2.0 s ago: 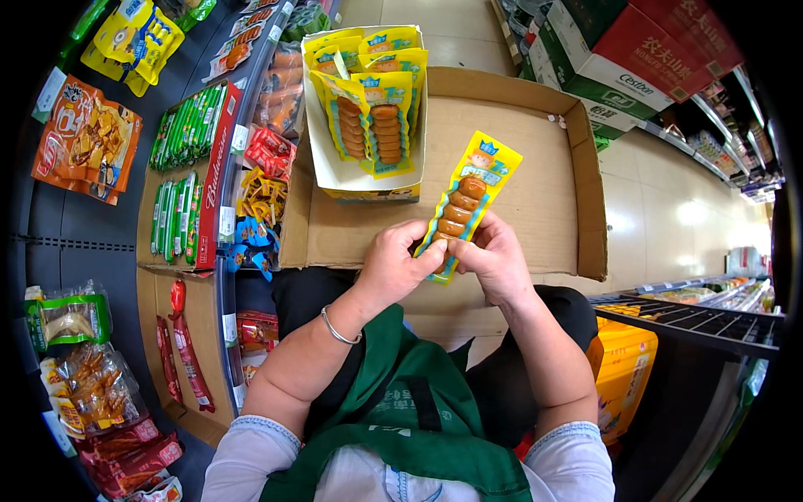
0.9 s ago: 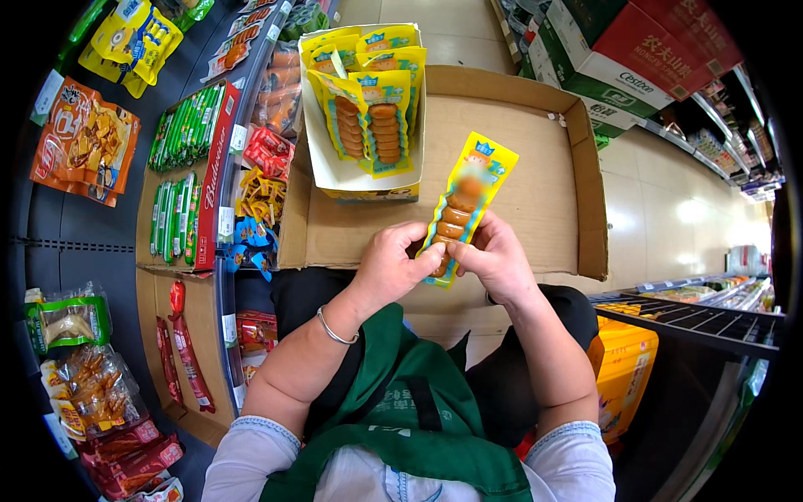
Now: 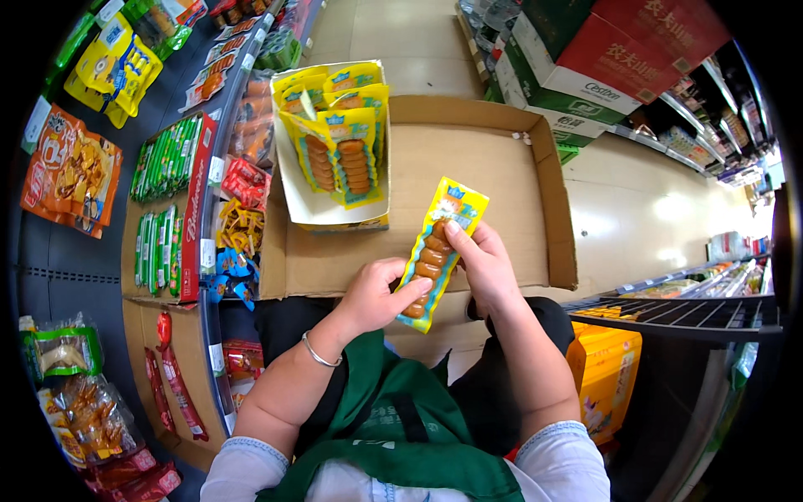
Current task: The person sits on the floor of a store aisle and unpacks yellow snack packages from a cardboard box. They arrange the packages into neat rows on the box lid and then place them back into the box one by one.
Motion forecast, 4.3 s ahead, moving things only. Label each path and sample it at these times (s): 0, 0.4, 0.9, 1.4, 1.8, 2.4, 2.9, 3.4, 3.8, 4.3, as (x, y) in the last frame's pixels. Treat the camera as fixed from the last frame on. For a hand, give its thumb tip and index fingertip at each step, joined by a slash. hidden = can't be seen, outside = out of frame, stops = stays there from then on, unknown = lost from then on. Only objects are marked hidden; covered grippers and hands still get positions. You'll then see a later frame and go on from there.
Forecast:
yellow sausage snack packet: (435, 254) (454, 241) (433, 217) (461, 200) (454, 207) (458, 208) (446, 197) (438, 190) (487, 172) (487, 172)
yellow sausage snack packet: (316, 157) (316, 157) (316, 157) (316, 157) (322, 158) (500, 227) (482, 206) (472, 191) (516, 177) (519, 184)
left hand: (428, 281)/(426, 283) (426, 280)/(416, 286) (436, 273)/(437, 271) (437, 273)/(434, 234) (436, 261)/(422, 210) (432, 255)/(438, 231) (441, 268)/(451, 254) (425, 262)/(430, 243) (434, 263)/(407, 202) (437, 258)/(418, 211)
right hand: (451, 222)/(434, 225) (512, 183)/(522, 166) (455, 233)/(471, 232) (488, 218)/(493, 209) (361, 155)/(375, 133) (526, 204)/(539, 192) (486, 213)/(503, 187) (431, 252)/(431, 214) (479, 211)/(482, 185) (365, 151)/(361, 126)

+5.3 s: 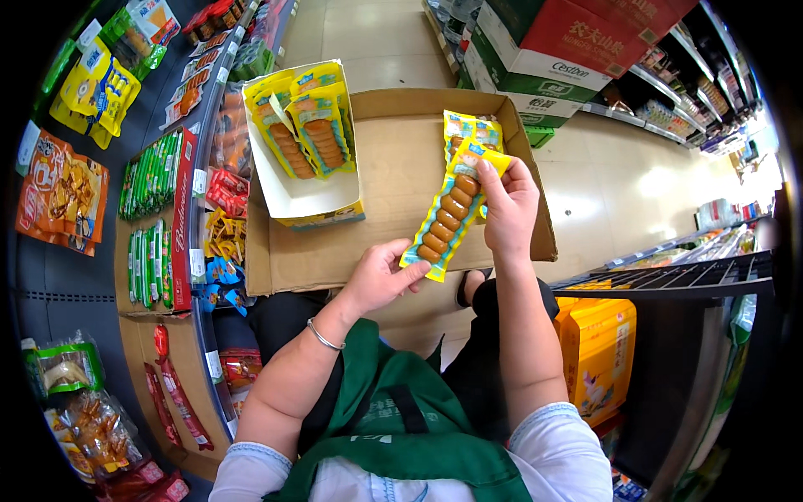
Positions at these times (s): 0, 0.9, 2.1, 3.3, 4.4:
yellow sausage snack packet: (452, 211) (400, 165) stops
yellow sausage snack packet: (322, 138) (322, 138) (322, 146) (457, 155) (457, 155)
yellow sausage snack packet: hidden hidden hidden (329, 128) (434, 221)
left hand: (426, 268)/(428, 262) (414, 255)/(415, 260) (416, 243)/(396, 195) (416, 244)/(390, 191) (426, 256)/(436, 239)
right hand: (486, 163)/(484, 162) (438, 194)/(457, 172) (337, 131)/(344, 119) (435, 167)/(439, 142) (474, 155)/(477, 168)

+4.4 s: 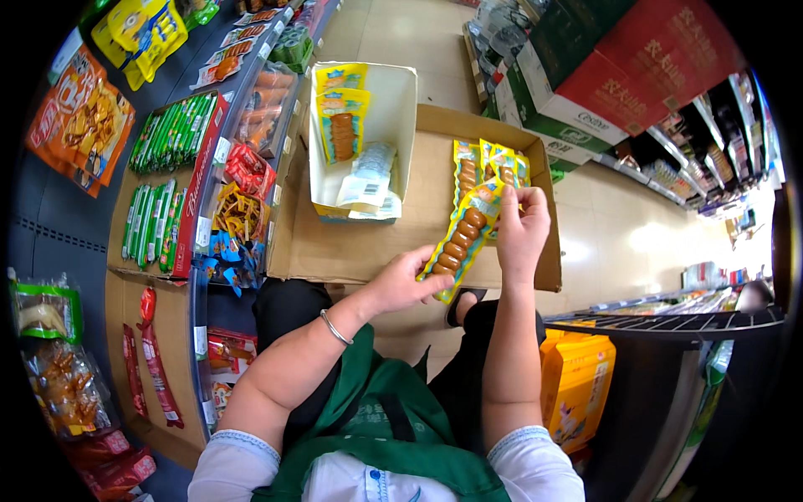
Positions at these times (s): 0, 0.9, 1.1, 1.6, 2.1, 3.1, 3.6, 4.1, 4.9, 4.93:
yellow sausage snack packet: (463, 237) (475, 178) (465, 176) (465, 176) (465, 176) hidden hidden hidden hidden hidden
yellow sausage snack packet: (341, 131) (341, 131) (341, 131) (403, 129) (461, 236) (444, 182) stops
yellow sausage snack packet: hidden hidden hidden hidden hidden hidden (366, 186) (426, 167) (462, 251) (460, 252)
yellow sausage snack packet: hidden hidden hidden hidden hidden hidden (372, 200) (417, 191) (442, 233) (441, 234)
left hand: (447, 268)/(456, 255) (437, 264)/(425, 222) (438, 272)/(442, 249) (440, 261)/(445, 249) (447, 268)/(454, 255) (437, 272)/(431, 265) (445, 271)/(440, 255) (435, 260)/(433, 248) (452, 284)/(447, 240) (452, 285)/(446, 238)
right hand: (508, 185)/(508, 196) (459, 184)/(474, 161) (450, 191)/(457, 169) (449, 129)/(457, 115) (496, 197)/(492, 187) (460, 195)/(473, 172) (402, 220)/(403, 180) (492, 162)/(493, 149) (470, 219)/(492, 191) (469, 224)/(493, 194)

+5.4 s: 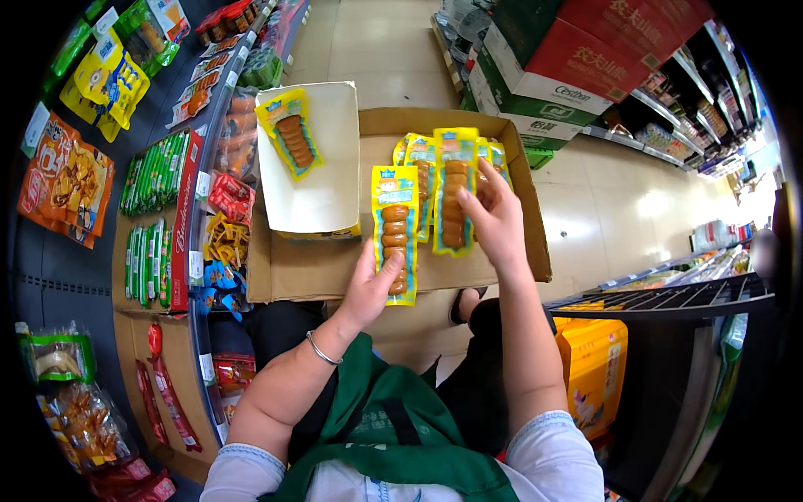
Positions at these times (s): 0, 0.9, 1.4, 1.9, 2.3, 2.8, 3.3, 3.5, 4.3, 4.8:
yellow sausage snack packet: (454, 193) (480, 180) stops
yellow sausage snack packet: (394, 238) (426, 196) (437, 170) stops
yellow sausage snack packet: (292, 136) (292, 136) (292, 136) (292, 136) (292, 136) (291, 158) (440, 236) (421, 264) (386, 249) (383, 248)
left hand: (397, 253)/(400, 235) (373, 249)/(396, 229) (411, 264)/(418, 254) (425, 276)/(424, 254) (415, 262)/(408, 245) (411, 253)/(394, 213) (356, 240)/(405, 241) (412, 308)/(424, 290) (352, 253)/(397, 266) (354, 251)/(398, 264)
right hand: (460, 195)/(478, 161) (446, 208)/(446, 213) (452, 269)/(453, 257) (438, 269)/(434, 246) (381, 203)/(374, 179) (298, 123)/(290, 113) (481, 166)/(487, 158) (449, 201)/(459, 184) (385, 246)/(370, 242) (375, 244)/(365, 243)

